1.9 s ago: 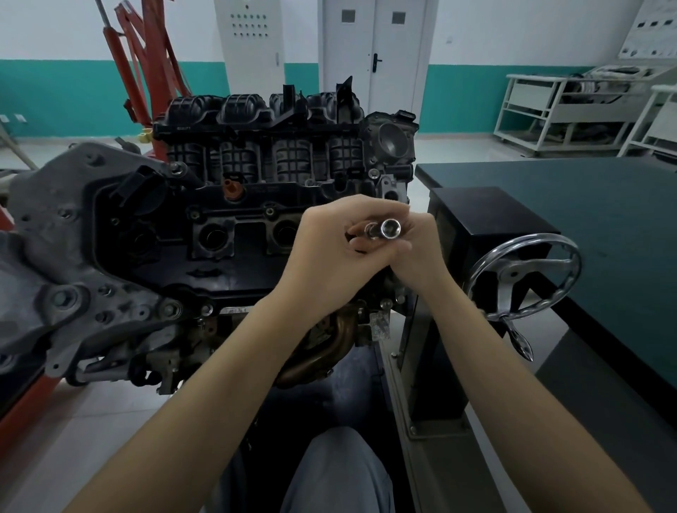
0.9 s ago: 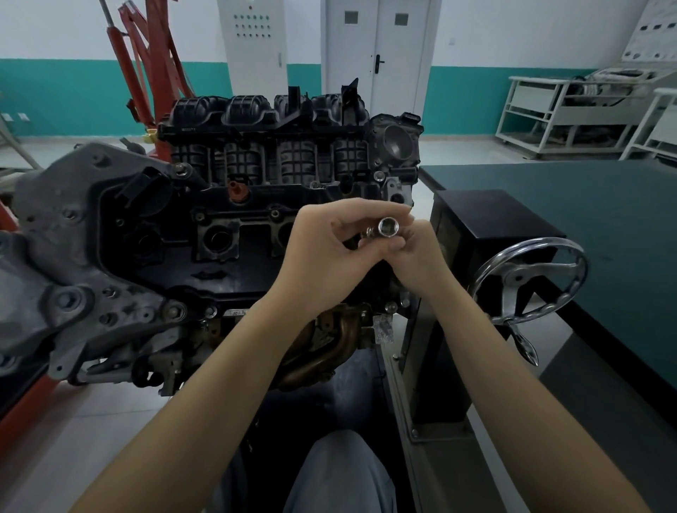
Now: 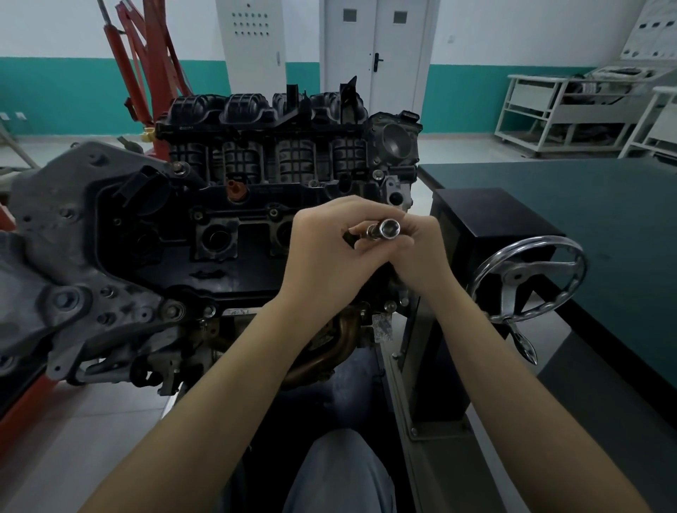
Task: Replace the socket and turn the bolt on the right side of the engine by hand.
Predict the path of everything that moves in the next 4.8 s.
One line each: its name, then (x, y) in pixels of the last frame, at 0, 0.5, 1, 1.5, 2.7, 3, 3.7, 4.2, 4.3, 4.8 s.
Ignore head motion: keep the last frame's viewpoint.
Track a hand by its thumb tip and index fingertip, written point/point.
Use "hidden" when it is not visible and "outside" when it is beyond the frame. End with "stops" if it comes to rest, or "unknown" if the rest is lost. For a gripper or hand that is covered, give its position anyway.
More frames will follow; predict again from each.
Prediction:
left hand: (404, 241)/(400, 209) (396, 236)/(398, 193) (398, 246)/(405, 208) (401, 243)/(400, 208) (390, 233)/(396, 196) (395, 233)/(396, 199) (397, 241)/(394, 201) (393, 236)/(398, 198) (389, 240)/(398, 199) (396, 240)/(395, 202)

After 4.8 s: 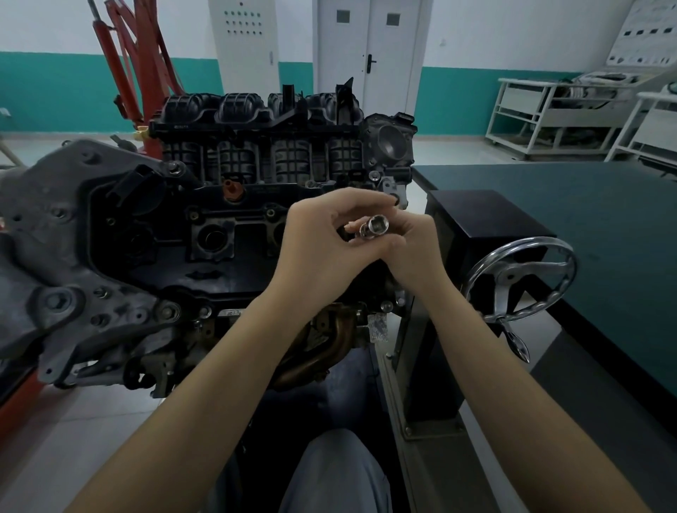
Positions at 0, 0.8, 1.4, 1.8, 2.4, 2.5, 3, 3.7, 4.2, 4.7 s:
left hand: (395, 240)/(395, 203) (398, 236)/(392, 207) (392, 239)/(401, 201) (397, 243)/(400, 205) (394, 232)/(396, 199) (390, 238)/(399, 199) (395, 243)/(395, 199) (387, 241)/(399, 197) (401, 244)/(396, 202) (392, 227)/(393, 197)

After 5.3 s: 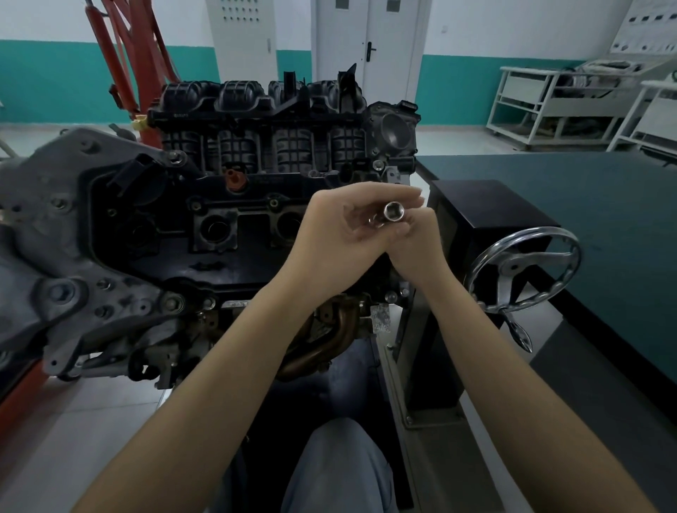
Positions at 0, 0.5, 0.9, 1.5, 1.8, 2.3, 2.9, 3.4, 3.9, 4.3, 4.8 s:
left hand: (400, 233)/(408, 192) (404, 224)/(403, 192) (403, 228)/(408, 186) (393, 219)/(404, 182) (408, 223)/(405, 187) (394, 225)/(403, 186) (401, 222)/(398, 185) (395, 221)/(399, 189) (404, 226)/(407, 184) (399, 225)/(407, 182) (405, 225)/(402, 186)

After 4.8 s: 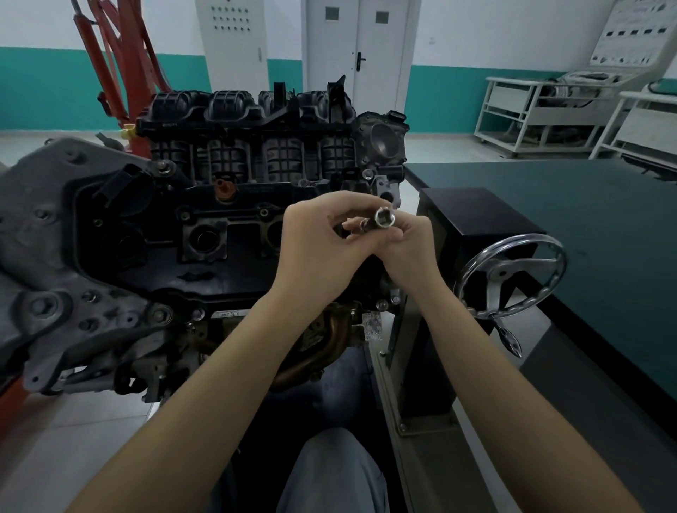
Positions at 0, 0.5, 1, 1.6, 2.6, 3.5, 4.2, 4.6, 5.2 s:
chrome socket with extension bar: (378, 220) (378, 213) (385, 223) (378, 220) (374, 220) (370, 216) (363, 219) (365, 218) (372, 221)
left hand: (393, 234)/(390, 196) (396, 226)/(398, 193) (399, 237)/(407, 199) (396, 233)/(395, 198) (391, 236)/(392, 201) (379, 228)/(382, 196) (386, 225)/(382, 198) (386, 228)/(381, 195) (386, 234)/(394, 196)

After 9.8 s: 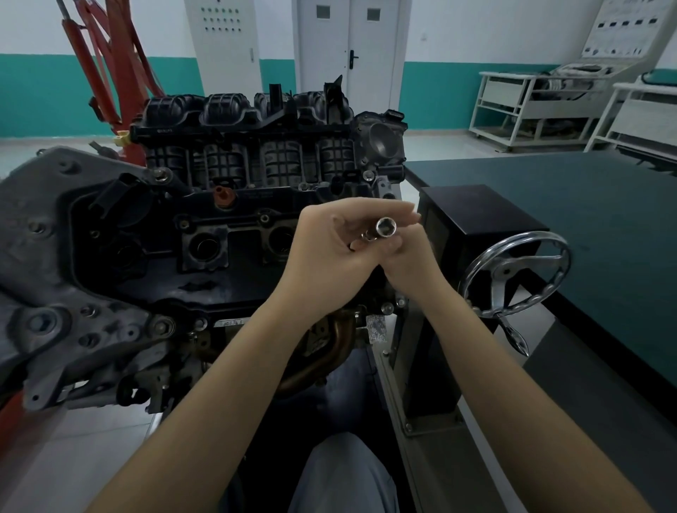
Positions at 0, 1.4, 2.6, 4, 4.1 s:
right hand: (359, 240)/(348, 229) (356, 236)/(348, 222) (358, 240)/(354, 220) stops

